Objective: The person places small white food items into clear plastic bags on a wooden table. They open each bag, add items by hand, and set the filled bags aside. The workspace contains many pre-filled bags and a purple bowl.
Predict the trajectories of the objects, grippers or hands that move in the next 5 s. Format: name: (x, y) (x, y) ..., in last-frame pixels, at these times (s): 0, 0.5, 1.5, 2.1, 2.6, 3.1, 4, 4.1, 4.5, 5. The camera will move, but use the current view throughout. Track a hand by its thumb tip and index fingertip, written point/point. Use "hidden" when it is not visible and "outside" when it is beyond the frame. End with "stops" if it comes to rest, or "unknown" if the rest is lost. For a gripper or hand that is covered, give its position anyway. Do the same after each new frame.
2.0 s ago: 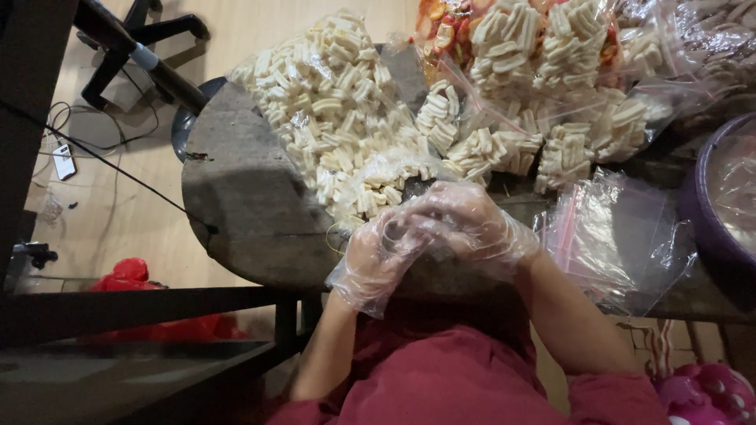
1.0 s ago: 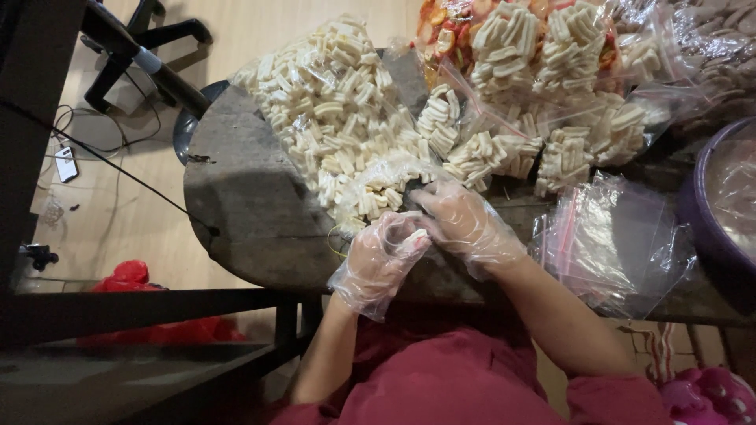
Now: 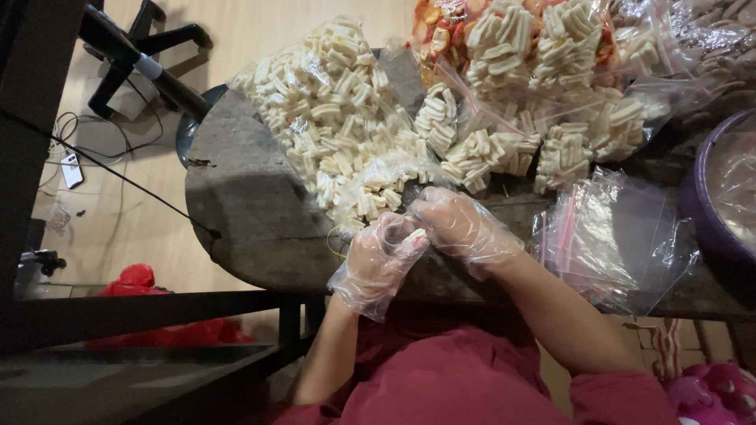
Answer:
small clear zip bag: (399, 242) (399, 243) (395, 242) (392, 242) (392, 243) (397, 247) (436, 271) (445, 279) (434, 248) (431, 254)
first bunch of white snack sticks: (412, 216) (413, 219) (398, 232) (389, 237) (389, 243) hidden hidden hidden hidden hidden
left hand: (427, 235)/(412, 236) (432, 238)/(420, 237) (416, 236)/(397, 235) (410, 241)/(395, 235) (422, 237)/(402, 227) (424, 244)/(403, 215) (431, 251)/(415, 196) (435, 251)/(419, 198) (430, 244)/(419, 201) (425, 238)/(420, 206)
right hand: (423, 222)/(416, 217) (410, 226)/(422, 221) (402, 235)/(410, 229) (396, 252)/(391, 239) (400, 246)/(401, 252) (398, 242)/(411, 244) (420, 227)/(437, 245) (426, 233)/(444, 251) (426, 261)/(413, 181) (415, 283)/(403, 228)

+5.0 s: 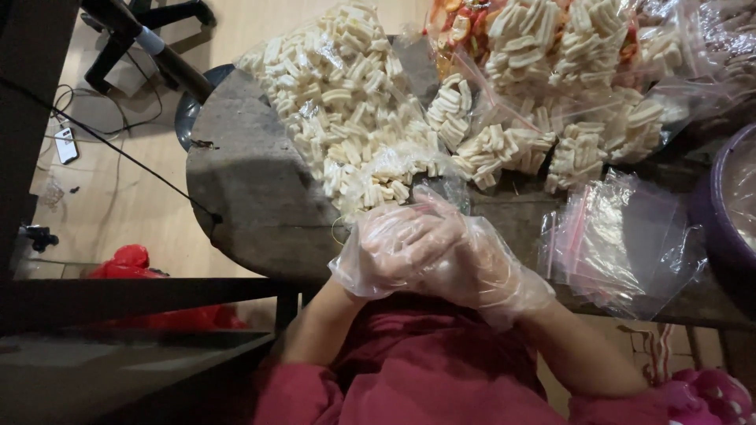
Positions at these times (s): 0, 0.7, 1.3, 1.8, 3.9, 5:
small clear zip bag: (439, 248) (465, 254) (490, 235) (489, 233) (482, 237) (489, 227)
second bunch of white snack sticks: hidden (388, 212) (387, 204) (387, 200) (470, 231) (492, 234)
left hand: (435, 231)/(432, 198) (450, 231)/(458, 215) (434, 229)/(432, 221) (406, 225)/(412, 215) (440, 212)/(462, 221) (428, 215)/(443, 197)
right hand: (420, 277)/(410, 220) (433, 307)/(431, 292) (476, 233)/(470, 223) (486, 246)/(458, 252) (466, 221)/(465, 238) (466, 224)/(495, 193)

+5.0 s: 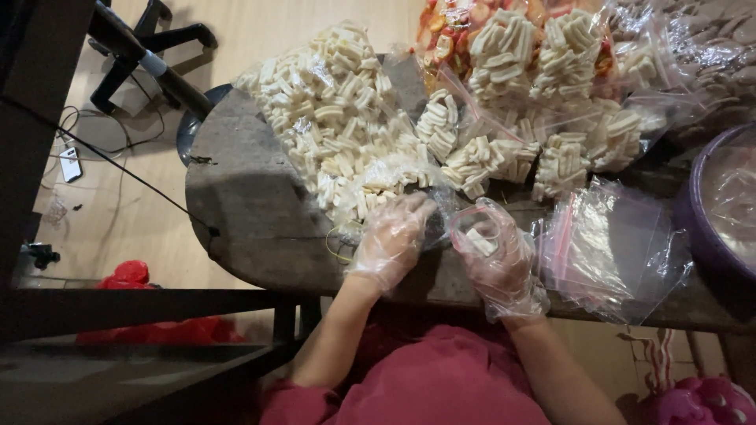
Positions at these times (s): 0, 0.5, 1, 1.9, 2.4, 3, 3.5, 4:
small clear zip bag: (477, 236) (475, 236) (474, 237) (472, 239) (471, 240) stops
third bunch of white snack sticks: hidden (396, 188) (397, 193) (391, 192) (391, 196) (434, 235) (451, 245) hidden
left hand: (419, 226)/(433, 208) (406, 209)/(423, 202) (412, 208)/(419, 209) (401, 202)/(409, 187) (411, 199)/(410, 202) (443, 227)/(452, 221) (456, 249)/(457, 244) (443, 254)/(453, 241)
right hand: (455, 233)/(482, 203) (454, 234)/(477, 214) (451, 232)/(472, 214) (449, 233)/(467, 218) (449, 239)/(466, 219) (448, 239)/(466, 220) (451, 238)/(472, 223) (459, 235)/(489, 246)

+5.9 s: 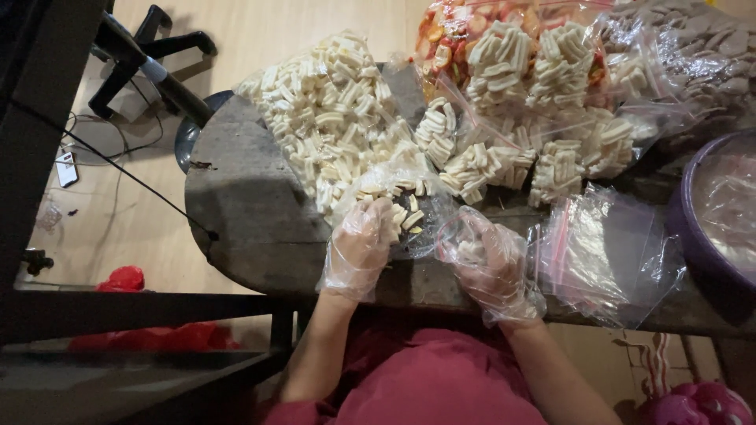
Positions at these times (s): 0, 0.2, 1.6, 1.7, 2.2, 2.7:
fourth bunch of white snack sticks: (392, 217) (391, 215) (452, 242) (452, 243) (455, 246) (461, 257)
left hand: (389, 219)/(393, 207) (395, 215)/(399, 205) (426, 241)/(445, 238) (434, 249)/(439, 242) (451, 256)/(453, 249) (451, 243)/(446, 243)
right hand: (476, 244)/(494, 233) (479, 245)/(498, 240) (437, 244)/(455, 213) (442, 247)/(454, 216) (440, 248)/(460, 214) (439, 251)/(453, 222)

